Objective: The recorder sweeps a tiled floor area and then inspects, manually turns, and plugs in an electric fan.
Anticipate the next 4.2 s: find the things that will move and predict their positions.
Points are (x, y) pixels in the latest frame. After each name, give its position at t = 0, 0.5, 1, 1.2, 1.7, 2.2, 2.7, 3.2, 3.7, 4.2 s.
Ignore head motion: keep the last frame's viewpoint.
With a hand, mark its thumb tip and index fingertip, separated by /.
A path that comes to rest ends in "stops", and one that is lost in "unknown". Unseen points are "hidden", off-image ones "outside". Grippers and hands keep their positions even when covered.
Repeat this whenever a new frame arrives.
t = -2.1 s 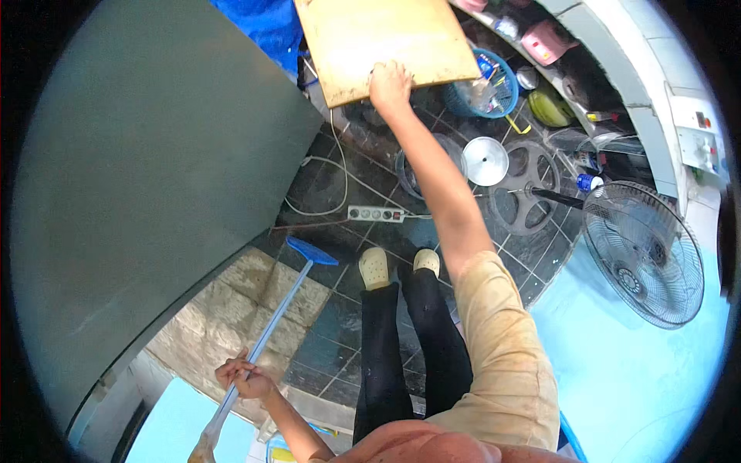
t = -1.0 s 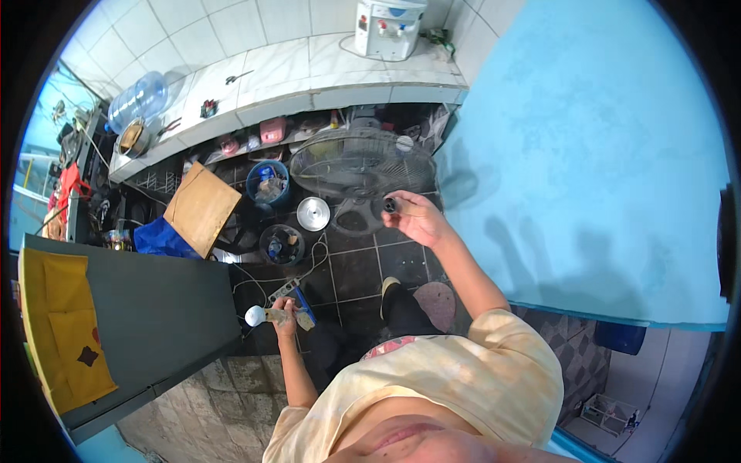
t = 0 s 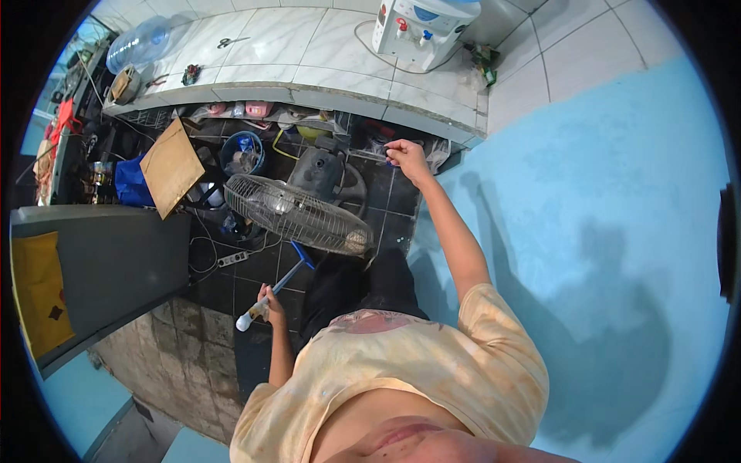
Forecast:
blue broom: (278, 287) (296, 305) (301, 310) (297, 313) (301, 312) (299, 317) (301, 309) (300, 314) (292, 317) (258, 305)
small black knob: (388, 152) (343, 131) (332, 145) (330, 149) (329, 150) (326, 160) (327, 160) (329, 139) hidden hidden
left hand: (269, 288)/(269, 287) (290, 310)/(287, 310) (298, 303)/(294, 305) (297, 307)/(293, 310) (299, 311)/(295, 313) (300, 314)/(295, 315) (302, 311)/(297, 311) (298, 314)/(296, 314) (290, 317)/(287, 319) (250, 305)/(249, 301)
right hand: (391, 150)/(388, 147) (348, 132)/(345, 131) (335, 145)/(331, 144) (333, 148)/(329, 148) (333, 149)/(330, 149) (327, 159)/(331, 160) (326, 159)/(331, 161) (342, 154)/(336, 140) (368, 158)/(371, 161) (404, 198)/(406, 202)

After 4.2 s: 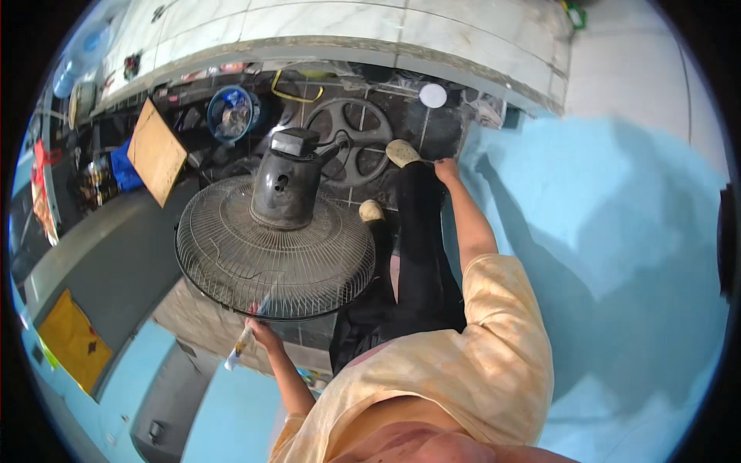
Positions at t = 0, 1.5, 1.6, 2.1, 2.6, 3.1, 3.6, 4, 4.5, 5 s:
blue broom: (259, 313) (291, 277) (291, 285) (286, 313) (288, 320) (280, 319) (284, 329) stops
small black knob: hidden hidden hidden (337, 125) (302, 123) (300, 131) (296, 144) hidden hidden hidden
left hand: (251, 317)/(251, 308) (267, 342)/(256, 332) (259, 344)/(250, 338) (273, 336)/(267, 328) (277, 337)/(271, 329) (276, 325)/(270, 317) (280, 325)/(277, 315) stops
right hand: (435, 160)/(438, 163) (386, 109)/(386, 108) (387, 112)/(388, 112) (341, 122)/(334, 117) (307, 123)/(300, 120) (306, 126)/(304, 126) (304, 142)/(301, 139) (314, 172)/(305, 124) (301, 165)/(304, 128) (303, 155)/(304, 126)

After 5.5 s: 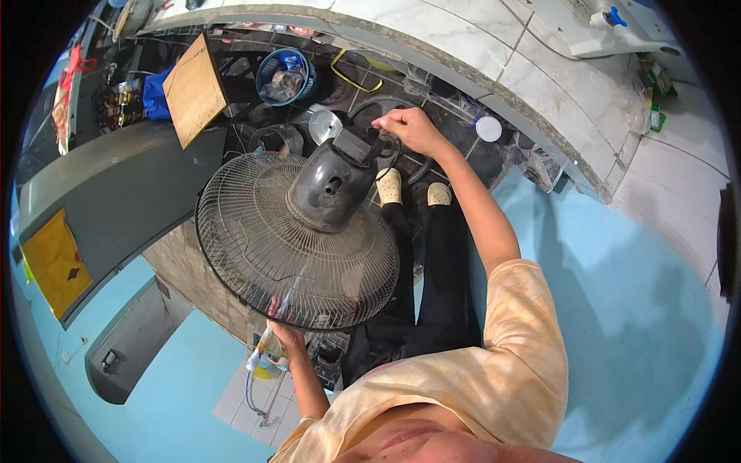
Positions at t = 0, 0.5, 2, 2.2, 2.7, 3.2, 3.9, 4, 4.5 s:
blue broom: (278, 315) (280, 312) (256, 348) (244, 349) (189, 333) (165, 299) (162, 302) (161, 296) (134, 249)
black pedestal fan: (320, 204) (323, 203) (211, 332) (211, 332) hidden hidden hidden hidden hidden
left hand: (275, 312)/(273, 301) (278, 310)/(275, 300) (274, 335)/(263, 328) (254, 337)/(242, 331) (286, 323)/(287, 319) (280, 318)/(282, 317) (200, 303)/(201, 300) (208, 300)/(209, 297) (183, 292)/(186, 289)
right hand: (384, 122)/(377, 124) (385, 124)/(383, 123) (254, 359)/(260, 357) (241, 353)/(244, 352) (186, 327)/(189, 326) (169, 296)/(169, 294) (158, 292)/(159, 291) (156, 286)/(157, 284) (131, 240)/(132, 237)

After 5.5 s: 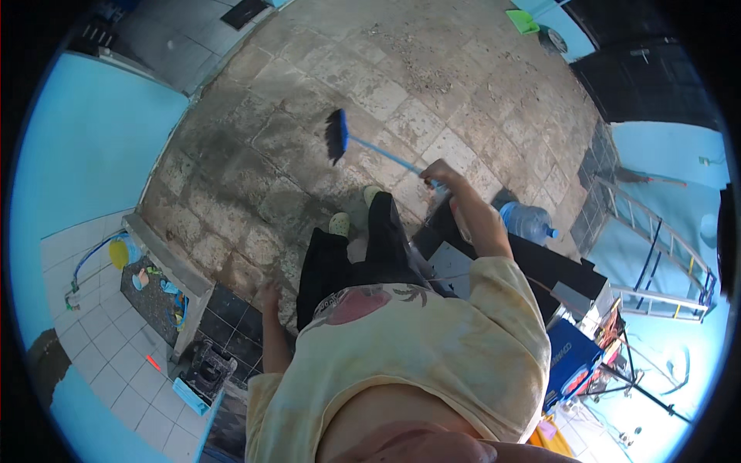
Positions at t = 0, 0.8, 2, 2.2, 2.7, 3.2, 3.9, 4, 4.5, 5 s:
blue broom: (390, 157) (379, 144) (385, 150) (425, 120) (342, 131) (373, 99) (354, 105) (381, 95) (398, 64) (417, 110)
left hand: (274, 286)/(276, 284) (315, 289)/(321, 285) (319, 285)/(320, 283) (320, 290)/(322, 287) (292, 282)/(301, 281) (258, 230)/(259, 228) (267, 226)/(270, 223) (270, 226)/(272, 224) (280, 240)/(281, 236) (269, 209)/(273, 204)
right hand: (415, 175)/(419, 179) (412, 173)/(416, 176) (419, 167)/(418, 171) (442, 141)/(443, 144) (372, 153)/(368, 150) (393, 126)/(397, 127) (384, 115)/(383, 119) (410, 109)/(413, 115) (407, 98)/(410, 99) (445, 141)/(442, 138)

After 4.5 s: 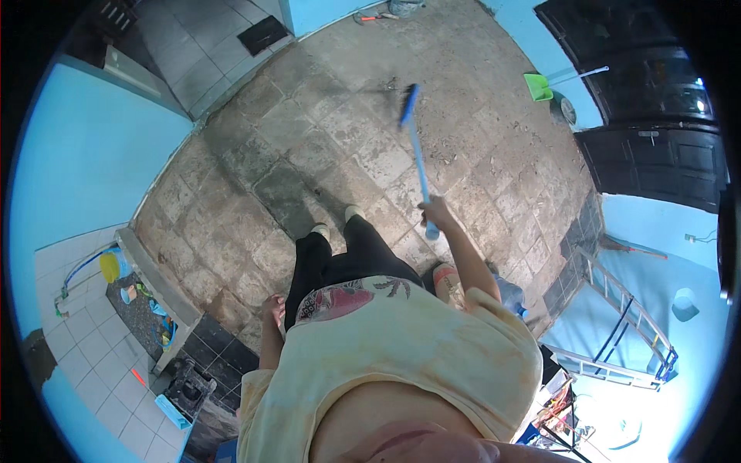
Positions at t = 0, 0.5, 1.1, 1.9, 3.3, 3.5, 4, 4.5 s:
blue broom: (420, 166) (425, 206) (445, 169) (475, 158) (399, 188) (416, 201) (474, 153) (333, 170)
left hand: (276, 297)/(278, 294) (272, 277)/(276, 272) (281, 281)/(283, 278) (281, 276)/(285, 272) (294, 280)/(294, 274) (291, 272)/(291, 268) (285, 288)/(289, 284) (278, 268)/(284, 266)
right hand: (421, 207)/(423, 207) (444, 243)/(442, 239) (452, 209)/(451, 209) (470, 190)/(472, 192) (427, 221)/(423, 221) (439, 230)/(435, 226) (465, 185)/(466, 188) (364, 191)/(361, 191)

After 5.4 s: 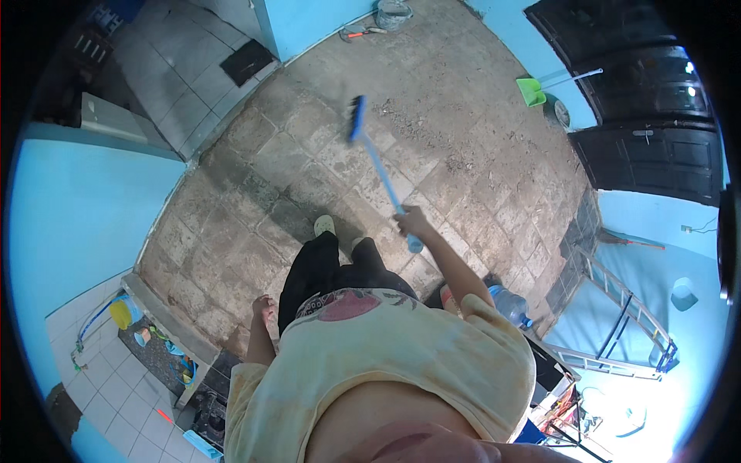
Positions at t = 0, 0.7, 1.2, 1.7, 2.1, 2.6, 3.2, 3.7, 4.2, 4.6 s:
blue broom: (384, 179) (430, 180) (366, 157) (363, 139) (443, 105) (370, 80) (390, 98) (388, 69) (381, 106) (407, 78)
left hand: (269, 297)/(270, 294) (263, 291)/(265, 286) (270, 264)/(275, 264) (269, 256)/(272, 253) (285, 247)/(284, 240) (265, 218)/(267, 218) (241, 185)/(244, 184) (244, 175)/(248, 176) (233, 172)/(237, 175) (235, 174)/(238, 176)
right hand: (395, 217)/(398, 218) (427, 204)/(430, 204) (385, 190)/(386, 193) (389, 156)/(388, 156) (444, 123)/(444, 125) (393, 110)/(391, 111) (413, 121)/(415, 124) (397, 98)/(397, 100) (404, 125)/(404, 129) (403, 104)/(406, 106)

